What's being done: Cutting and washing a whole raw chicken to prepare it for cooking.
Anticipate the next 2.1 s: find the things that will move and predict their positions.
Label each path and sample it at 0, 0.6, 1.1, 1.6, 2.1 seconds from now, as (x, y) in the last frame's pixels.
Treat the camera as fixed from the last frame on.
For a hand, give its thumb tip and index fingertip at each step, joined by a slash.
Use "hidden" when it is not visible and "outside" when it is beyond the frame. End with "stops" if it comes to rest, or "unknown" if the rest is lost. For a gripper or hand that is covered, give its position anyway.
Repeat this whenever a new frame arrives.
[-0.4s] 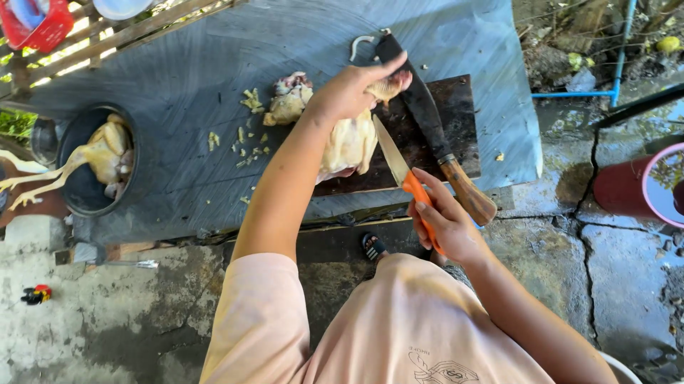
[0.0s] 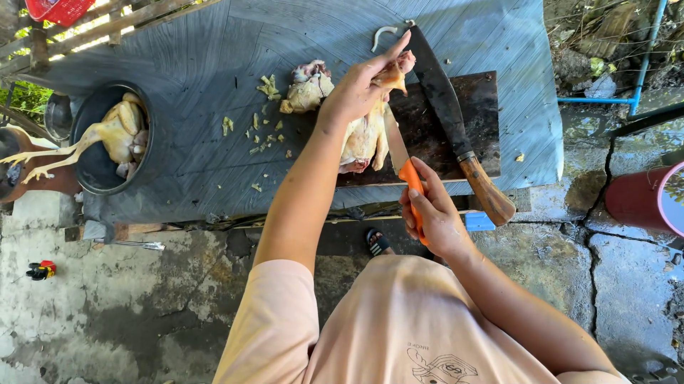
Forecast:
raw chicken carcass: (366, 132) (367, 131) (370, 134) (367, 129) (381, 109)
orange-handled knife: (405, 167) (390, 163) (389, 184) (386, 133) (438, 116)
left hand: (389, 81)/(407, 32) (397, 75)/(399, 31) (401, 60)/(402, 20) (414, 72)/(416, 19) (378, 56)/(378, 46)
right hand: (414, 192)/(414, 162) (394, 187)/(397, 153) (384, 206)/(392, 169) (379, 160)/(390, 129) (433, 149)/(438, 119)

